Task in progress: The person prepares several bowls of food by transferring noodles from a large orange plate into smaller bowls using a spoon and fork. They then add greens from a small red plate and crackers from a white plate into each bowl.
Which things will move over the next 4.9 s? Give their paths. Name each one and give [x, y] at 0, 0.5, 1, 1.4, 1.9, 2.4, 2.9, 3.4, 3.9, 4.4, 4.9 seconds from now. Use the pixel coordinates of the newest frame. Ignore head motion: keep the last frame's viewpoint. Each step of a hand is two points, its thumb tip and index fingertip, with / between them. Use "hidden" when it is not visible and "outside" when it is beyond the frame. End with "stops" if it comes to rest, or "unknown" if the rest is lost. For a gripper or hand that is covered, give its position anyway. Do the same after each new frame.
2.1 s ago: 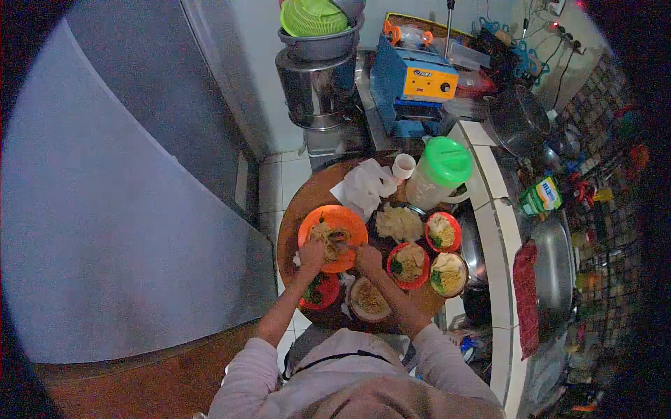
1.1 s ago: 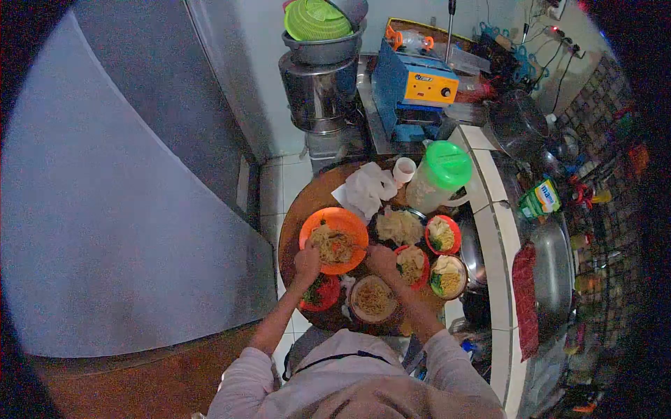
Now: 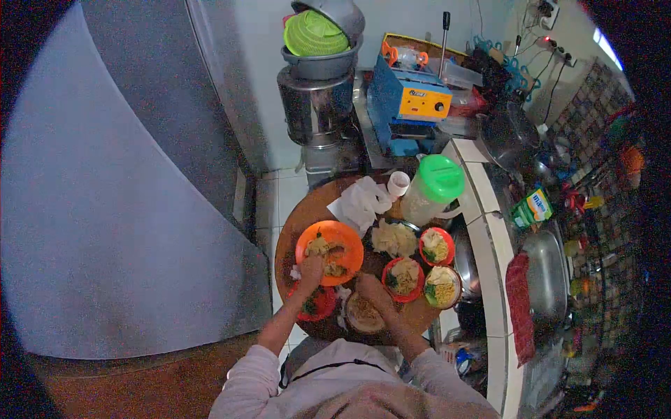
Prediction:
metal spoon: [326, 255] [325, 259] [329, 261] [327, 264] [316, 275] [318, 281] [318, 279] [322, 284] [348, 312] stops
metal fork: [347, 272] [350, 267] [355, 261] [359, 254] [354, 262] [339, 269] [346, 263] [357, 258] [393, 302] stops
small clump of noodles: hidden hidden hidden hidden hidden hidden [332, 258] [346, 254] [378, 294] [371, 309] hidden
left hand: [319, 260]/[319, 261] [320, 266]/[318, 260] [326, 267]/[322, 261] [324, 275]/[320, 271] [317, 290]/[312, 283] [324, 293]/[318, 283] [323, 297]/[316, 280] [325, 299]/[323, 280] [347, 333]/[347, 317] [347, 329]/[347, 319] [343, 329]/[345, 313]
right hand: [357, 282]/[352, 273] [363, 278]/[360, 269] [364, 273]/[362, 264] [370, 265]/[370, 260] [361, 273]/[359, 264] [351, 284]/[350, 281] [355, 268]/[352, 264] [374, 265]/[368, 262] [404, 308]/[400, 301] [399, 315]/[397, 305] [397, 313]/[398, 305]

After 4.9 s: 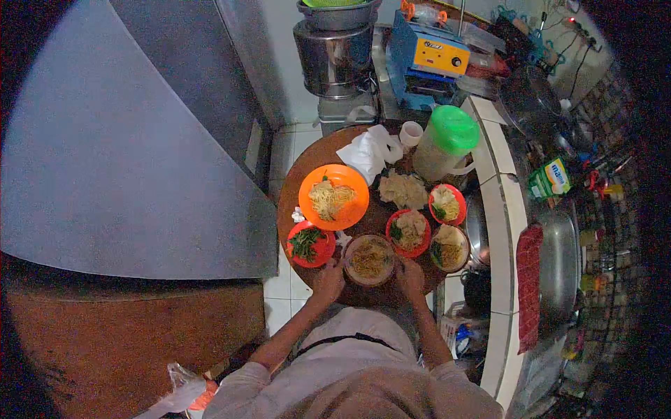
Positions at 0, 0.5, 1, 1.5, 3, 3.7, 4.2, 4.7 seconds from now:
metal spoon: [345, 258] [355, 261] [361, 258] [360, 259] [348, 257] [353, 261] [347, 257] [343, 255]

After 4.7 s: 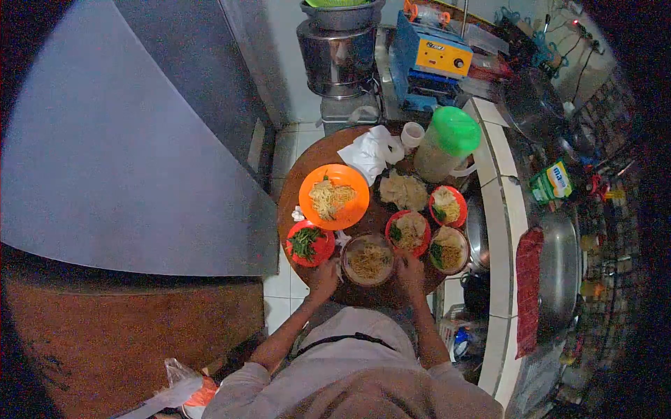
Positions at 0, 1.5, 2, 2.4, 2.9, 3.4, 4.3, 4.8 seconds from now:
metal spoon: [342, 255] [343, 236] [345, 251] [357, 258] [362, 257] stops
metal fork: [388, 249] [388, 236] [388, 259] [385, 261] [390, 263] [387, 263] stops
left hand: [334, 270]/[336, 260] [335, 250]/[337, 236] [336, 265]/[339, 254] [345, 273]/[351, 263] [349, 265]/[349, 260] [351, 262]/[351, 258] [343, 266]/[343, 257] [351, 258]/[350, 255]
right hand: [397, 257]/[398, 252] [394, 239]/[395, 233] [399, 264]/[402, 259] [397, 271]/[396, 263] [401, 270]/[401, 266] [393, 276]/[394, 268] [395, 274]/[396, 267] [396, 279]/[398, 274]

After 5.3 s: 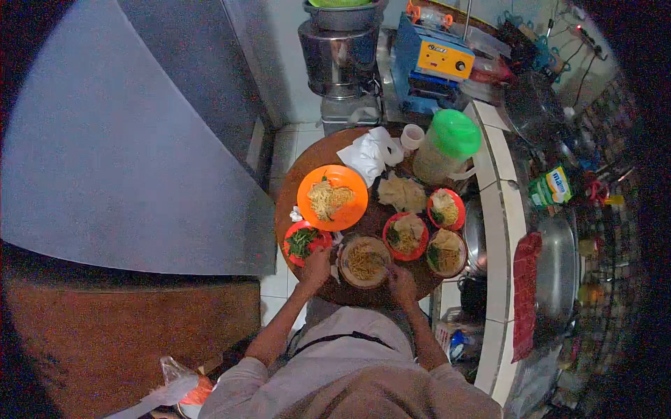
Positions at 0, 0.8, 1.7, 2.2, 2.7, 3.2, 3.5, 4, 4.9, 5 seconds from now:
metal spoon: [334, 244] [328, 232] [320, 205] [331, 199] [331, 207] [322, 208] [327, 208] [332, 207] [328, 214] [326, 217]
metal fork: [382, 265] [379, 232] [357, 194] [353, 200] [352, 216] [359, 202] [358, 195] [359, 203] stops
left hand: [328, 258]/[332, 250] [319, 253]/[319, 241] [317, 218]/[316, 212] [323, 217]/[322, 211] [321, 225]/[323, 210] [317, 224]/[315, 217] [319, 225]/[318, 216] [323, 226]/[324, 214] [320, 231]/[321, 217] [319, 233]/[318, 219]
right hand: [390, 272]/[391, 266] [386, 242]/[385, 235] [362, 206]/[362, 200] [361, 213]/[363, 210] [362, 229]/[360, 220] [365, 212]/[362, 204] [366, 204]/[366, 198] [373, 209]/[371, 208] [368, 215]/[367, 207] [363, 218]/[363, 211]

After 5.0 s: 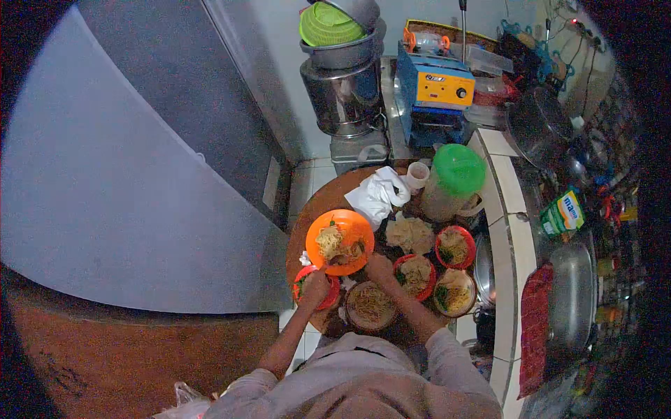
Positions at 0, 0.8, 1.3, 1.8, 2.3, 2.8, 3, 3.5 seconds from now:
metal spoon: [331, 262] [324, 261] [313, 251] [321, 254] [342, 288] [359, 308] stops
metal fork: [364, 250] [353, 254] [347, 244] [358, 250] [386, 288] [390, 309] stops
clump of noodles: hidden [338, 251] [332, 240] [344, 244] [370, 275] [370, 301] hidden hidden
left hand: [325, 278]/[324, 264] [316, 278]/[316, 270] [306, 277]/[304, 265] [310, 283]/[311, 266] [325, 313]/[328, 294] [341, 326]/[346, 315] [342, 324]/[345, 311] [346, 323]/[347, 315]
right hand: [369, 262]/[368, 255] [360, 256]/[360, 254] [358, 248]/[355, 244] [372, 256]/[369, 250] [403, 296]/[400, 288] [403, 317]/[403, 310] [402, 321]/[401, 314] [404, 316]/[405, 310]

